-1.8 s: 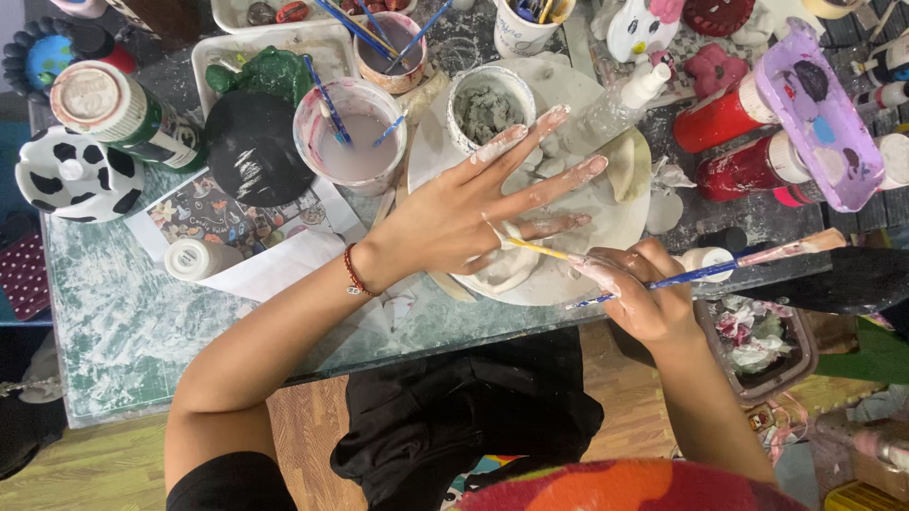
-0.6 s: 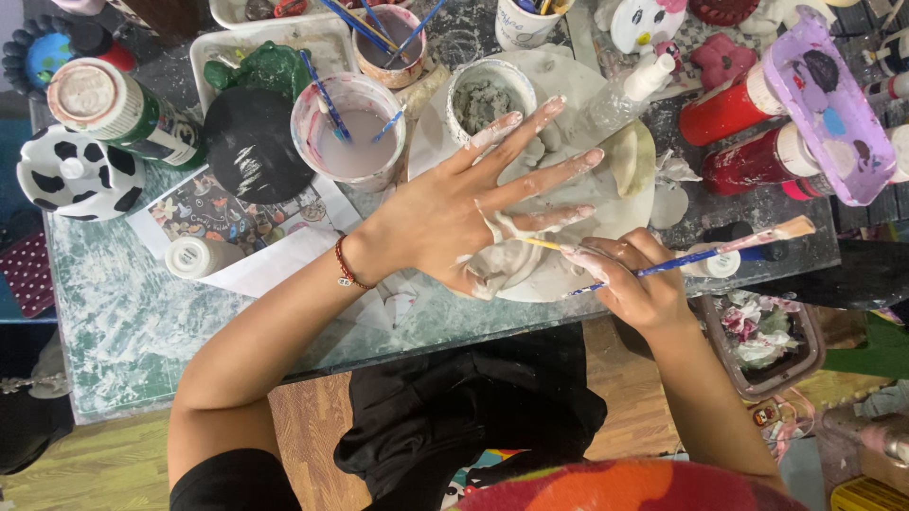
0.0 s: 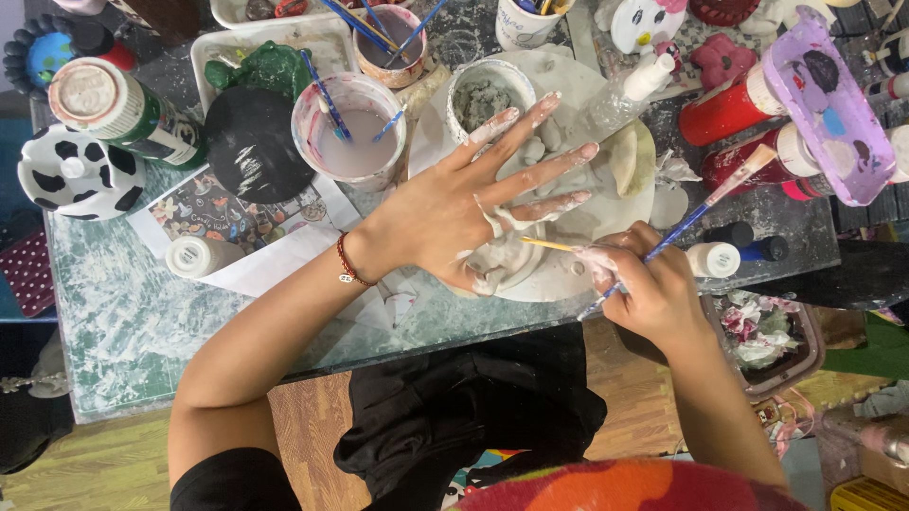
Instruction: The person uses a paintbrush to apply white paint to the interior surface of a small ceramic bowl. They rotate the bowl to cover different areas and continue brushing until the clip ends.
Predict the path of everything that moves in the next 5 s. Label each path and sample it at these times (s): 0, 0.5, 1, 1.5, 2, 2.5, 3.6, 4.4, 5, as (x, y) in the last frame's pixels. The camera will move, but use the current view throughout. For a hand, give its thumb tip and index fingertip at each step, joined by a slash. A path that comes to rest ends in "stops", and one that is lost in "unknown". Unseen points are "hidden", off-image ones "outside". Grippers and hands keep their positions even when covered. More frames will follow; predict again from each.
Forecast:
thin wooden sculpting tool: (557, 246) (568, 253) (593, 257) (573, 236) (568, 233) (550, 224) (554, 244) (558, 262) (583, 253)
long blue paintbrush: (683, 227) (690, 232) (740, 243) (747, 244) (724, 195) (700, 172) (713, 175) (738, 273) (738, 249)
left hand: (489, 295)/(588, 196) (483, 285)/(585, 192) (493, 281)/(581, 190) (492, 260)/(593, 204) (513, 298)/(609, 264) (487, 307)/(591, 269) (477, 278)/(465, 237) (480, 290)/(581, 198) (478, 291)/(579, 193)
right hand: (605, 266)/(588, 245) (623, 280)/(608, 261) (652, 281)/(638, 265) (620, 254)/(617, 240) (618, 225)/(610, 219) (598, 217)/(587, 207) (609, 242)/(590, 222) (593, 270)/(594, 264) (636, 265)/(622, 259)

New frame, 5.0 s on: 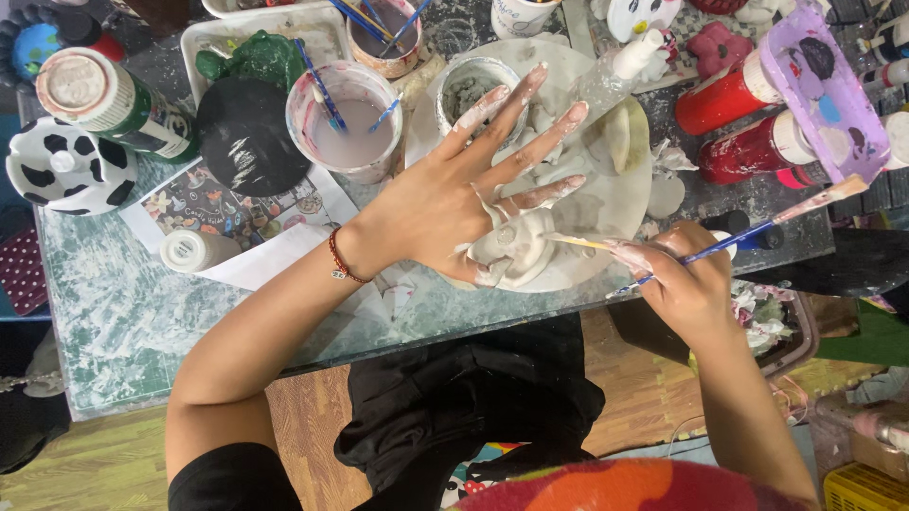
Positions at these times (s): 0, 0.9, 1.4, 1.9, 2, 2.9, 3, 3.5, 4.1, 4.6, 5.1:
thin wooden sculpting tool: (582, 243) (542, 219) (535, 218) (539, 223) (539, 224) (549, 225) (549, 226) (551, 224) (546, 226) (565, 235) (579, 248)
long blue paintbrush: (739, 237) (727, 175) (695, 152) (722, 168) (732, 174) (735, 215) (732, 215) (728, 212) (719, 212) (737, 220) (732, 239)
left hand: (478, 281)/(580, 181) (491, 273)/(578, 218) (488, 278)/(592, 225) (467, 270)/(465, 225) (489, 279)/(595, 195) (519, 337)/(598, 200) (517, 334)/(594, 199) (516, 342)/(588, 214) (519, 334)/(577, 201) (507, 325)/(570, 171) (519, 322)/(585, 187)
right hand: (635, 254)/(622, 248) (606, 221)/(591, 207) (606, 218)/(576, 199) (600, 222)/(585, 207) (599, 221)/(583, 212) (589, 224)/(586, 225) (587, 222)/(590, 225) (594, 222)/(592, 220) (588, 223)/(592, 219) (608, 234)/(609, 230) (627, 258)/(611, 249)

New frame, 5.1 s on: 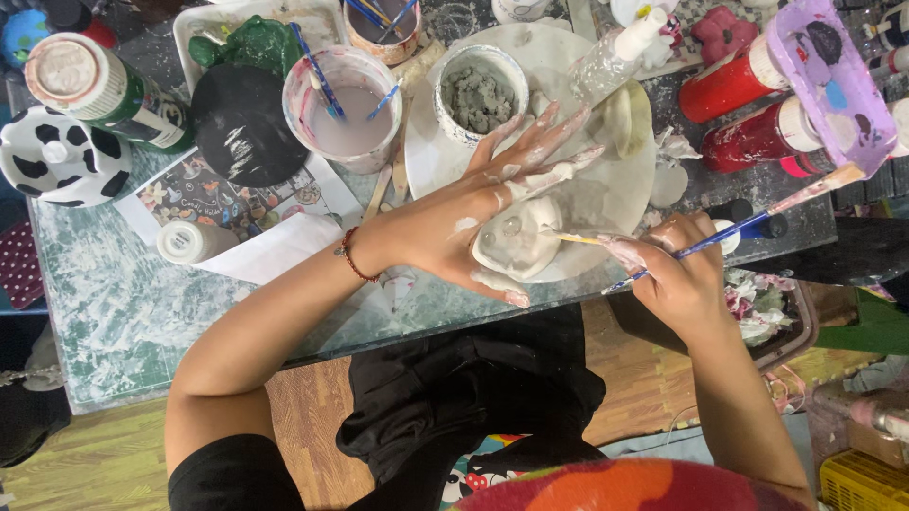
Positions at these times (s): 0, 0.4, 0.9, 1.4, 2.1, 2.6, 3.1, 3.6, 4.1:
thin wooden sculpting tool: (579, 238) (594, 244) (664, 232) (632, 213) (568, 236) (561, 246) (590, 244) (595, 250) (660, 247)
long blue paintbrush: (736, 229) (764, 244) (804, 274) (743, 260) (683, 257) (672, 253) (720, 256) (747, 267) (753, 278)
left hand: (520, 315)/(587, 177) (521, 318)/(583, 212) (508, 304)/(605, 175) (533, 313)/(619, 176) (554, 332)/(612, 179) (556, 340)/(619, 182) (544, 348)/(604, 157) (540, 335)/(600, 152) (524, 370)/(613, 190)
right hand: (628, 249)/(612, 240) (651, 262)/(635, 249) (709, 250)/(711, 243) (665, 243)/(672, 232) (599, 251)/(605, 241) (594, 257)/(599, 248) (618, 254)/(618, 245) (644, 274)/(639, 258) (691, 270)/(699, 259)

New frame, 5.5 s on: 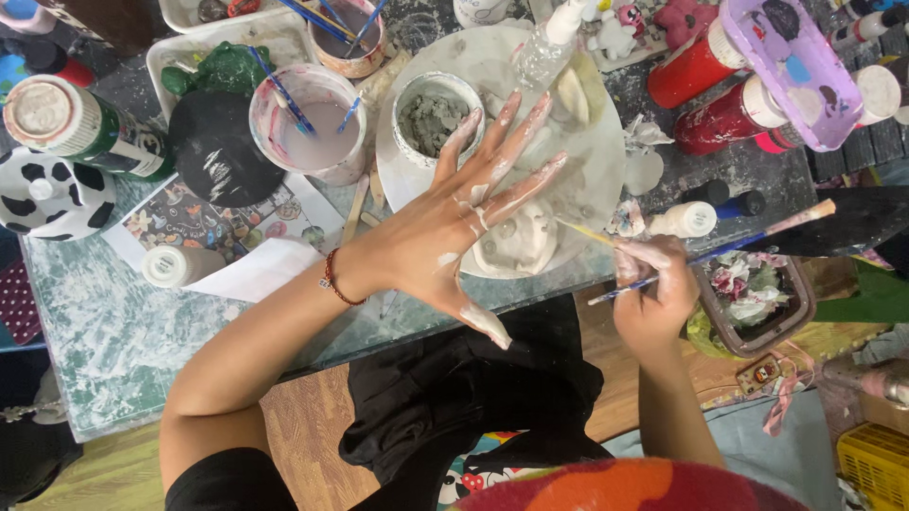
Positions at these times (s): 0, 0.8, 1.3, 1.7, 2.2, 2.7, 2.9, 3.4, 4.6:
thin wooden sculpting tool: (589, 234) (630, 248) (583, 222) (515, 273) (583, 240) (580, 249) (595, 252) (601, 200) (553, 226)
long blue paintbrush: (716, 251) (764, 263) (705, 258) (631, 263) (659, 254) (716, 252) (744, 254) (713, 244) (629, 246)
left hand: (501, 356)/(560, 164) (493, 360)/(552, 166) (522, 359)/(571, 178) (522, 355)/(576, 184) (496, 382)/(558, 184) (479, 344)/(541, 171) (478, 335)/(538, 171) (388, 240)/(546, 155) (484, 386)/(539, 175)
right hand: (623, 254)/(628, 244) (661, 259)/(668, 255) (620, 248)/(629, 241) (552, 277)/(557, 271) (613, 262)/(612, 254) (617, 268)/(619, 258) (636, 275)/(638, 262) (637, 237)/(645, 227) (587, 249)/(586, 239)

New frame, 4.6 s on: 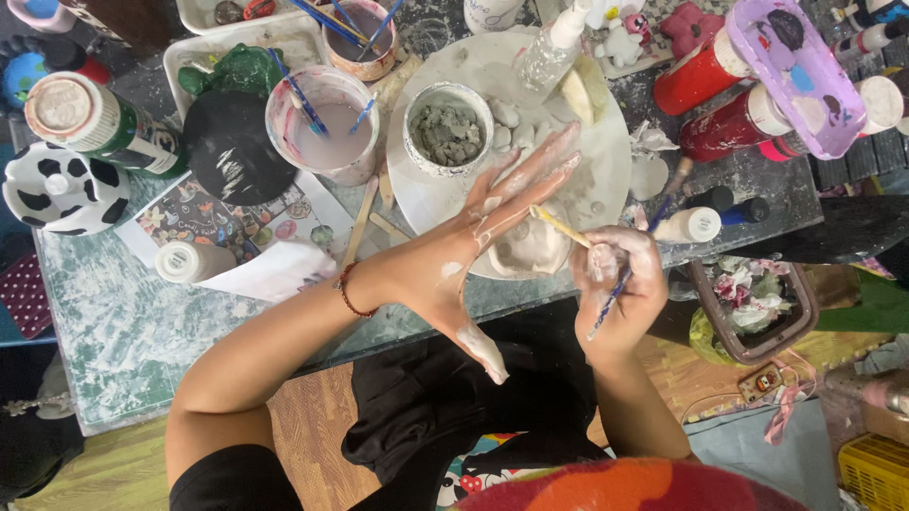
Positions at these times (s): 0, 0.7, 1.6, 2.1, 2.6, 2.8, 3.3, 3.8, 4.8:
thin wooden sculpting tool: (562, 227) (513, 271) (587, 255) (608, 259) (584, 241) (596, 242) (601, 243) (596, 234) (620, 241)
long blue paintbrush: (639, 248) (598, 265) (739, 253) (771, 248) (707, 214) (730, 219) (743, 226) (732, 217) (742, 270)
left hand: (493, 385)/(553, 176) (517, 362)/(565, 169) (520, 351)/(567, 169) (519, 348)/(563, 166) (520, 348)/(568, 171) (522, 348)/(568, 172) (521, 349)/(568, 173) (522, 349)/(570, 173) (499, 386)/(572, 196)
right hand: (597, 251)/(595, 240) (558, 280)/(552, 268) (627, 287)/(619, 263) (650, 267)/(664, 258) (628, 252)/(631, 233) (634, 252)/(649, 236) (635, 246)/(641, 236) (635, 242)/(638, 231) (657, 268)/(668, 263)

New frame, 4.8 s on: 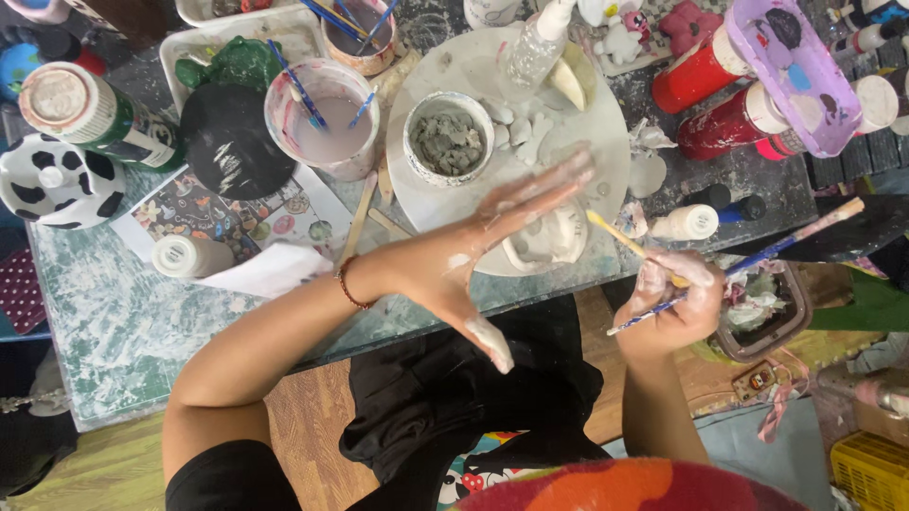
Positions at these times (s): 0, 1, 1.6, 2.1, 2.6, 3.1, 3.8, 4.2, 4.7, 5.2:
thin wooden sculpting tool: (619, 237) (611, 224) (475, 259) (568, 263) (506, 304) (494, 334) (522, 302) (537, 300) (548, 288) (578, 253)
long blue paintbrush: (740, 265) (732, 268) (615, 265) (649, 265) (593, 302) (579, 303) (594, 301) (606, 301) (620, 298) (666, 289)
left hand: (500, 379)/(574, 189) (382, 220)/(547, 143) (377, 210)/(548, 148) (442, 332)/(520, 151) (439, 376)/(428, 115) (442, 370)/(386, 133) (481, 309)/(385, 124) (493, 296)/(409, 139) (507, 275)/(441, 122) (530, 240)/(472, 139)
right hand: (656, 263)/(667, 258) (647, 259)/(657, 254) (523, 275)/(529, 269) (603, 285)/(607, 269) (558, 322)/(551, 307) (547, 335)/(541, 321) (565, 315)/(563, 305) (574, 315)/(574, 305) (587, 304)/(591, 299) (603, 288)/(612, 274)

